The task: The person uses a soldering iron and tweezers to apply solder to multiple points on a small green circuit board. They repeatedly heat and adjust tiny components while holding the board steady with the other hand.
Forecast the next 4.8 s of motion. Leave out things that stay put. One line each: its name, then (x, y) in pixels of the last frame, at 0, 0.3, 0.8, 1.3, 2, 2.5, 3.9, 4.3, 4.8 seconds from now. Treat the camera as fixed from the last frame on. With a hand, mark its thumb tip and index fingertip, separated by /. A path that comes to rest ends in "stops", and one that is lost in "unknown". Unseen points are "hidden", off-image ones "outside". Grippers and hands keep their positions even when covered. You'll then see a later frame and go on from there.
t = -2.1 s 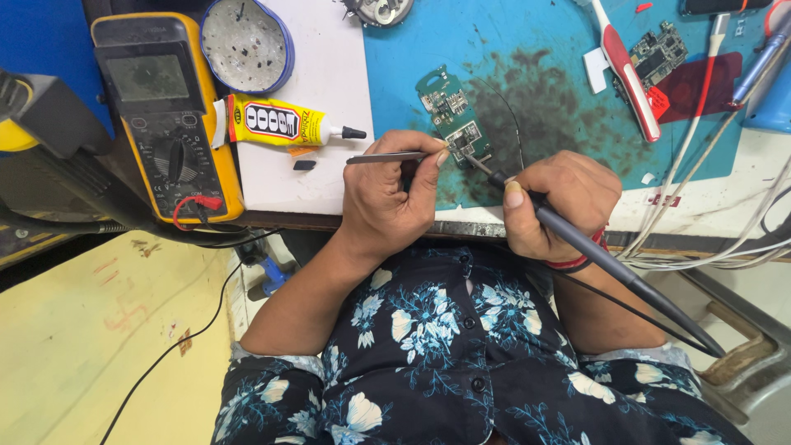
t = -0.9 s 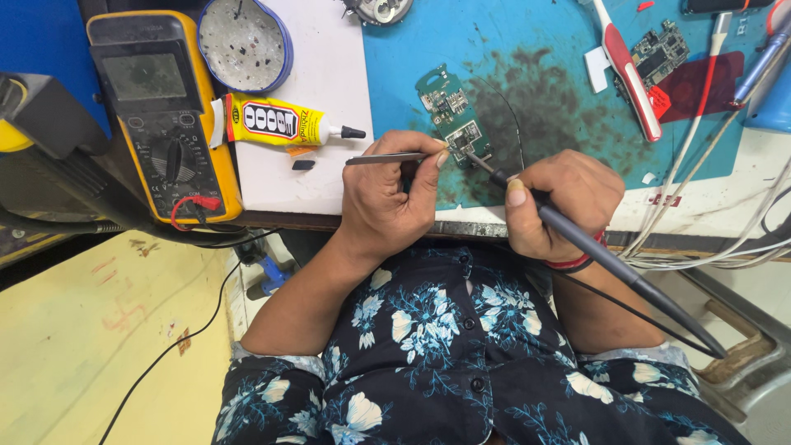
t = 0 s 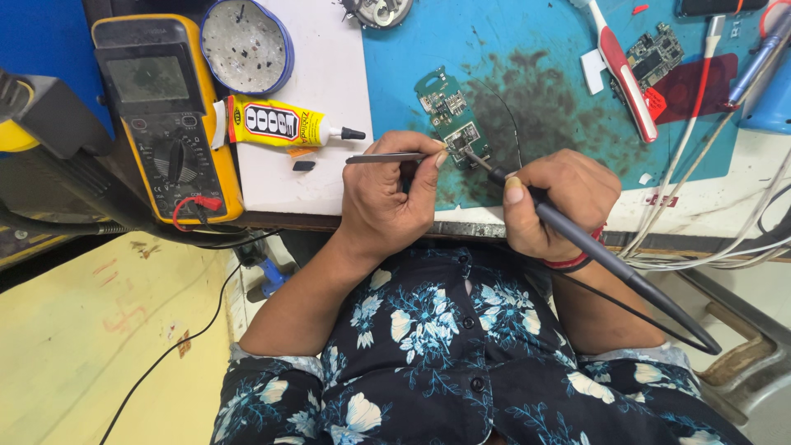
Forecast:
dark gray soldering iron: (582, 239) (577, 239) (577, 240) (574, 237) (518, 167) (502, 160) (576, 223) stops
small green circuit board: (451, 117) (452, 118) (450, 118) (450, 118) (449, 117) (431, 133) stops
right hand: (511, 175)/(522, 180) (507, 178)/(519, 183) (508, 177)/(520, 181) (507, 174)/(517, 178) (469, 157)/(497, 126) (474, 153)/(478, 119) (507, 168)/(511, 163) (508, 172)/(512, 167) (508, 174)/(512, 169)

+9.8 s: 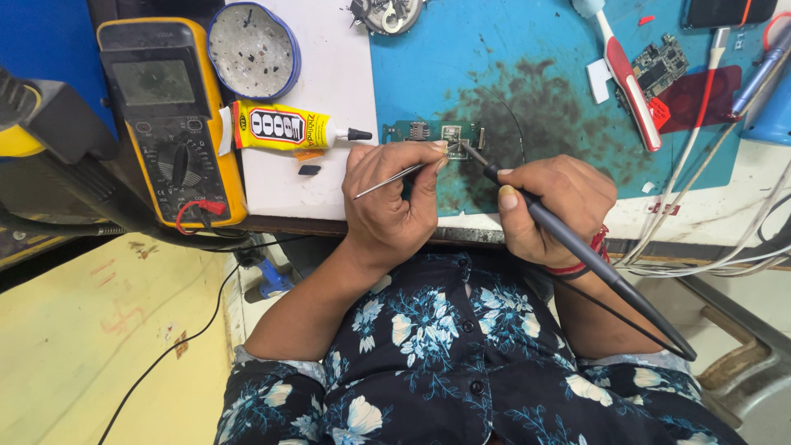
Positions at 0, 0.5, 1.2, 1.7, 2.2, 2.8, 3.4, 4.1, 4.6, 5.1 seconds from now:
dark gray soldering iron: (566, 237) (565, 238) (562, 238) (565, 237) (562, 237) (507, 187) (569, 243) (567, 245) stops
small green circuit board: (435, 136) (436, 136) (435, 136) (437, 137) (435, 136) (436, 139) (458, 123) stops
right hand: (504, 180)/(511, 176) (502, 184)/(510, 177) (498, 185)/(507, 179) (501, 182)/(510, 176) (500, 181)/(508, 176) (477, 166)/(481, 136) (504, 192)/(518, 179) (493, 187)/(505, 182) stops

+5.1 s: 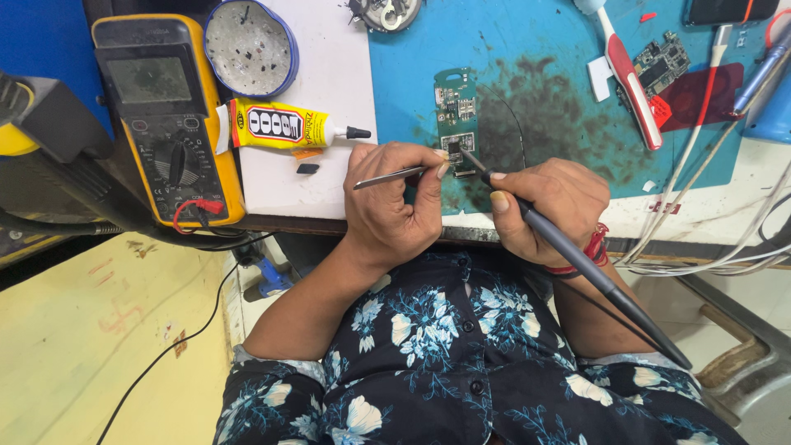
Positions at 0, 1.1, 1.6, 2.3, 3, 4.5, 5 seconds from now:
dark gray soldering iron: (564, 246) (558, 241) (561, 243) (560, 243) (506, 214) (499, 179) (538, 192)
metal tweezers: (404, 174) (403, 173) (403, 173) (403, 173) (395, 167) (374, 165) (394, 165)
small green circuit board: (457, 121) (457, 121) (457, 121) (457, 121) (457, 119) (465, 144) (473, 138)
left hand: (441, 164)/(435, 160) (441, 162)/(434, 161) (440, 162)/(435, 161) (439, 162)/(434, 161) (430, 158)/(425, 152) (420, 152)/(407, 145) (434, 151)/(424, 148)
right hand: (493, 186)/(503, 181) (492, 184)/(502, 179) (494, 183)/(503, 178) (494, 184)/(504, 179) (476, 181)/(479, 166) (464, 169)/(477, 127) (491, 163)/(517, 130)

